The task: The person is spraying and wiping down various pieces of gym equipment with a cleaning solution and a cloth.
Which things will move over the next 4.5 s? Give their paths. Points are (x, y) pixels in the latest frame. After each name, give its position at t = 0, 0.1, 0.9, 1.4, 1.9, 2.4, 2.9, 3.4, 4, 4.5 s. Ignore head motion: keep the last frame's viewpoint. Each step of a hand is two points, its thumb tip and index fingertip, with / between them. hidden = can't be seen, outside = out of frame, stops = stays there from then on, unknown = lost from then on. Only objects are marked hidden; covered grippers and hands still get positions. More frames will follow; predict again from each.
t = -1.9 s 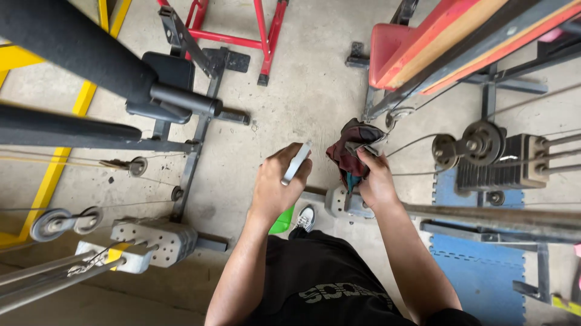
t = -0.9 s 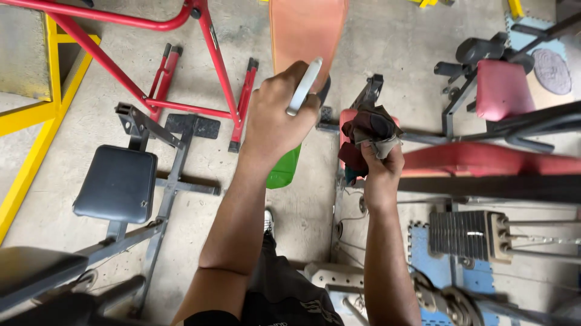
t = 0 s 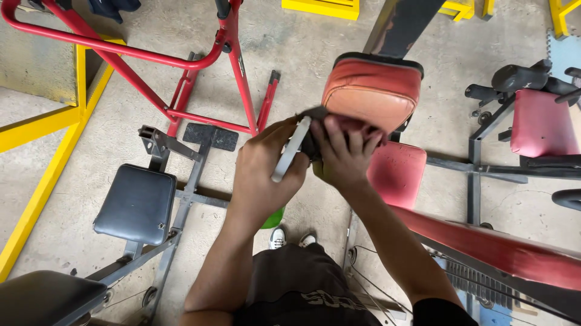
green spray bottle with white trigger head: (282, 168) (279, 170) (306, 174) (284, 113) (246, 87) (239, 79) (245, 90) (253, 117) (275, 133) (292, 120)
dark maroon and gray cleaning cloth: (331, 131) (328, 136) (364, 102) (347, 133) (332, 82) (300, 125) (297, 141) (371, 161) (401, 153) (431, 107)
left hand: (301, 151)/(301, 122) (296, 152)/(298, 121) (322, 164)/(321, 116) (299, 114)/(316, 86) (267, 92)/(286, 75) (249, 83)/(273, 71) (256, 94)/(278, 84) (261, 120)/(287, 107) (278, 144)/(322, 112) (302, 131)/(335, 97)
right hand: (318, 147)/(316, 122) (321, 148)/(315, 124) (356, 123)/(354, 79) (322, 134)/(361, 119) (311, 80)/(317, 59) (336, 120)/(315, 101) (299, 138)/(308, 133) (350, 156)/(386, 148) (407, 155)/(412, 133) (408, 114)/(441, 82)

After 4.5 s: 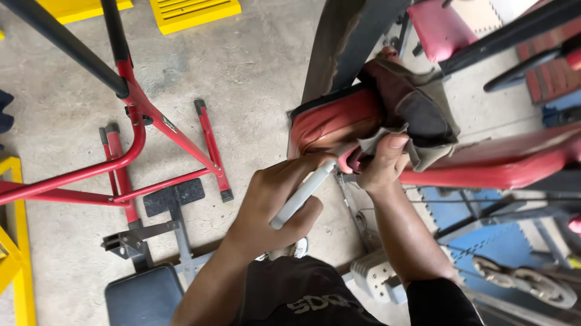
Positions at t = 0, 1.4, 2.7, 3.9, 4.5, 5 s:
green spray bottle with white trigger head: (300, 197) (209, 81) (198, 133) (240, 171) (246, 182) (232, 185)
dark maroon and gray cleaning cloth: (409, 113) (349, 61) (308, 134) (302, 162) (292, 174) (275, 174)
left hand: (313, 199)/(327, 155) (231, 83)/(262, 74) (215, 131)/(235, 114) (255, 169)/(266, 161) (261, 176)/(272, 168) (251, 177)/(258, 165)
right hand: (399, 134)/(399, 81) (319, 74)/(342, 57) (289, 155)/(300, 134) (289, 172)/(289, 161) (290, 178)/(294, 164) (284, 168)/(274, 161)

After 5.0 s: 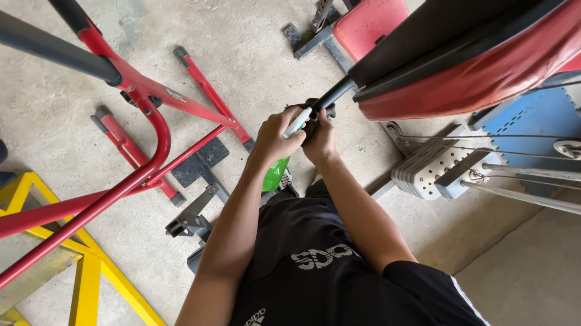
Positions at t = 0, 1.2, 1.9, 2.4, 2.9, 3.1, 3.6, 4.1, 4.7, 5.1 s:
green spray bottle with white trigger head: (284, 147) (287, 133) (278, 68) (313, 36) (326, 12) outside outside outside outside outside
dark maroon and gray cleaning cloth: (318, 116) (319, 103) (328, 51) (344, 31) (361, 7) outside (387, 13) (379, 18) (372, 59) (373, 47)
left hand: (302, 131)/(304, 114) (302, 117)/(302, 99) (298, 54)/(305, 47) (332, 25)/outside (347, 6)/(367, 2) outside outside outside outside outside
right hand: (326, 105)/(311, 101) (314, 99)/(325, 73) (324, 68)/(343, 30) (345, 30)/(370, 10) (369, 3)/(389, 7) outside/(402, 5) (380, 14)/(386, 13) (371, 6)/(380, 8) (378, 45)/(372, 57) (373, 46)/(389, 50)

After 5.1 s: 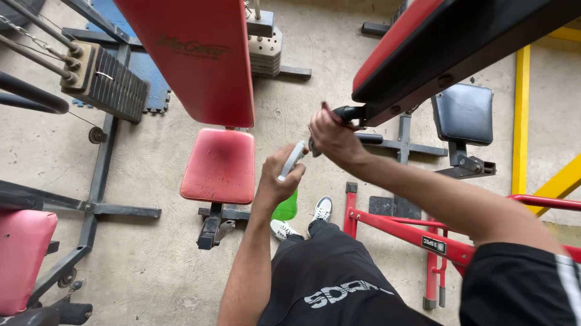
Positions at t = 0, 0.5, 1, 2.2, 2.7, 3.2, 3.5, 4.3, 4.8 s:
green spray bottle with white trigger head: (286, 178) (343, 150) (343, 143) (386, 102) (409, 122) (425, 138) (417, 147) (353, 161) (217, 144)
dark maroon and gray cleaning cloth: (325, 129) (420, 96) (401, 100) (450, 96) (432, 103) (424, 93) (485, 59) (408, 91) (265, 53)
left hand: (299, 165)/(304, 152) (356, 136)/(364, 115) (357, 128)/(368, 103) (414, 98)/(433, 70) (424, 117)/(446, 85) (440, 133)/(449, 102) (436, 135)/(444, 98) (367, 146)/(367, 126) (224, 122)/(223, 96)
right hand: (324, 130)/(318, 117) (395, 113)/(387, 87) (414, 93)/(415, 72) (440, 99)/(486, 70) (416, 101)/(432, 66) (399, 106)/(428, 75) (466, 73)/(498, 15) (384, 106)/(395, 72) (285, 56)/(255, 13)

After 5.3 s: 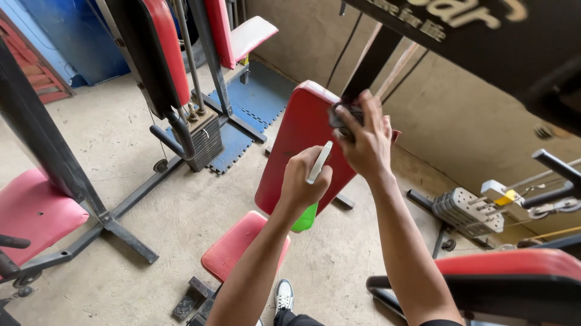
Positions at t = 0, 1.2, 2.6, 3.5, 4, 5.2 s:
green spray bottle with white trigger head: (310, 183) (288, 173) (314, 186) (291, 209) (301, 226) (305, 222)
dark maroon and gray cleaning cloth: (352, 120) (322, 100) (344, 184) (310, 168) (331, 171) (345, 186)
left hand: (321, 168)/(326, 160) (291, 156)/(292, 146) (325, 172)/(322, 160) (299, 194)/(297, 185) (312, 213)/(308, 197) (312, 213)/(315, 203)
right hand: (341, 130)/(346, 104) (300, 103)/(294, 85) (338, 179)/(361, 173) (313, 180)/(301, 164) (329, 187)/(335, 164) (345, 183)/(361, 176)

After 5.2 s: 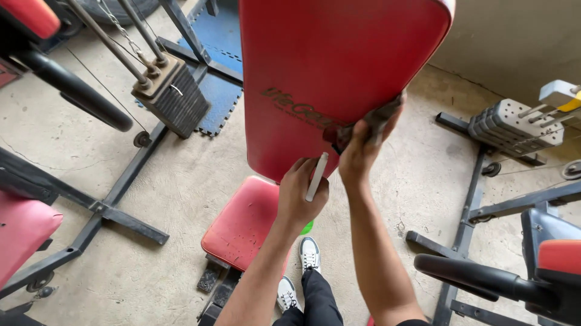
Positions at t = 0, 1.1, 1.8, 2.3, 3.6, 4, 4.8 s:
green spray bottle with white trigger head: (311, 193) (297, 215) (280, 218) (272, 227) (258, 229) (253, 225) (241, 232)
dark maroon and gray cleaning cloth: (365, 127) (321, 192) (303, 167) (313, 161) (295, 173) (258, 108) (261, 167)
left hand: (319, 179)/(322, 161) (302, 202)/(301, 193) (283, 205)/(280, 190) (276, 217)/(273, 201) (260, 213)/(257, 195) (255, 208)/(250, 188) (242, 216)/(235, 197)
right hand: (366, 123)/(389, 107) (310, 191)/(305, 186) (292, 184)/(287, 160) (310, 174)/(306, 156) (284, 191)/(274, 174) (244, 123)/(245, 100) (262, 178)/(255, 165)

